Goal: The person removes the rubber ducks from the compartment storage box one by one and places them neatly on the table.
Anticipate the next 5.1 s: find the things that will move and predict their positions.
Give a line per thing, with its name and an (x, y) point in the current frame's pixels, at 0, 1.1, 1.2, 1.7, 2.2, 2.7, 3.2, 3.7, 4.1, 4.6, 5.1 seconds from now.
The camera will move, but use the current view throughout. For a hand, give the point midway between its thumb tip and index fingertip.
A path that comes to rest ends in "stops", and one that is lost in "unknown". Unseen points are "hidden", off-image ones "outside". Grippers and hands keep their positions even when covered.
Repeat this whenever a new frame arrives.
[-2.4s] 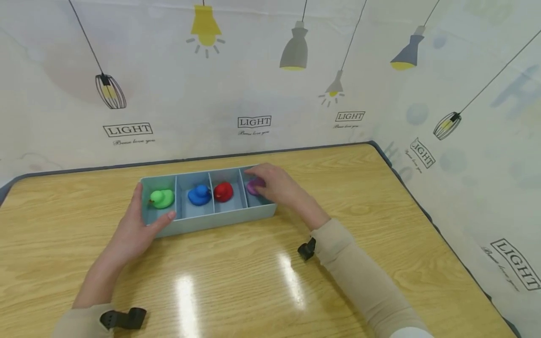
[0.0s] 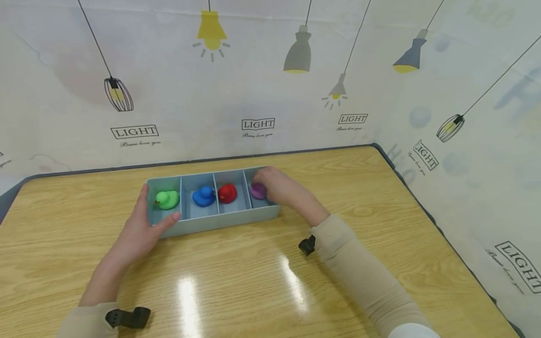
pink rubber duck: (259, 191) (256, 184) (258, 176) (286, 168) (299, 174) (303, 184) (298, 190) stops
right hand: (265, 188) (259, 182) (261, 177) (286, 171) (299, 176) (300, 184) (295, 189) (294, 189) (294, 187) (285, 178) (271, 184)

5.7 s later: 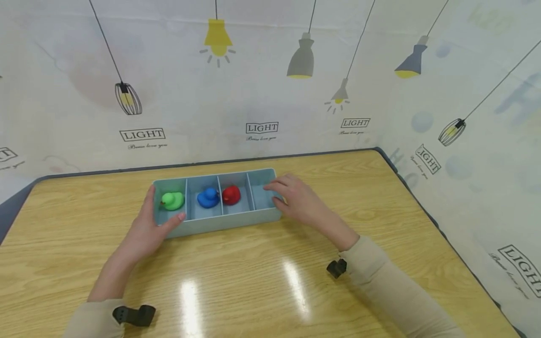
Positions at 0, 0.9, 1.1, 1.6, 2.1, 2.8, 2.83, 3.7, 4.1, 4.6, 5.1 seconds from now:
red rubber duck: (232, 195) (232, 195) (232, 195) (232, 195) (232, 195) (232, 195) (232, 195) (231, 196) (231, 194) (249, 176) (272, 182)
right hand: (270, 192) (256, 191) (253, 190) (252, 187) (245, 183) (229, 195) (229, 195) (228, 197) (229, 192) (250, 178) (272, 183)

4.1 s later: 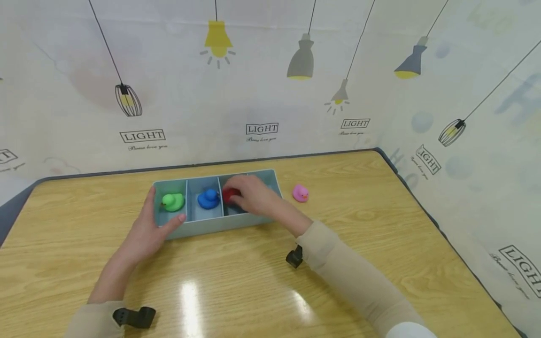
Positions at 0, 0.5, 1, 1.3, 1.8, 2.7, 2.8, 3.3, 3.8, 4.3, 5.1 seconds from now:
red rubber duck: (231, 195) (250, 177) (272, 182) (278, 187) (278, 188) (305, 179) (308, 180) (318, 186) (318, 191) stops
right hand: (229, 193) (250, 179) (272, 184) (276, 188) (276, 189) (302, 182) (306, 182) (316, 186) stops

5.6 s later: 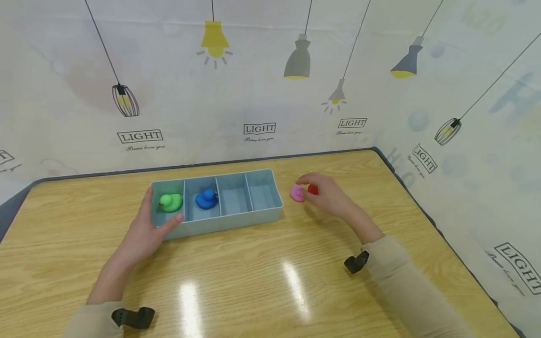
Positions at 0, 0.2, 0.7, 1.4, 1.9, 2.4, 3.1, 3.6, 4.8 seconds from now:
right hand: (299, 187) (296, 191) (294, 196) (296, 188) (295, 188) (283, 163) (204, 187) (207, 194) (202, 193)

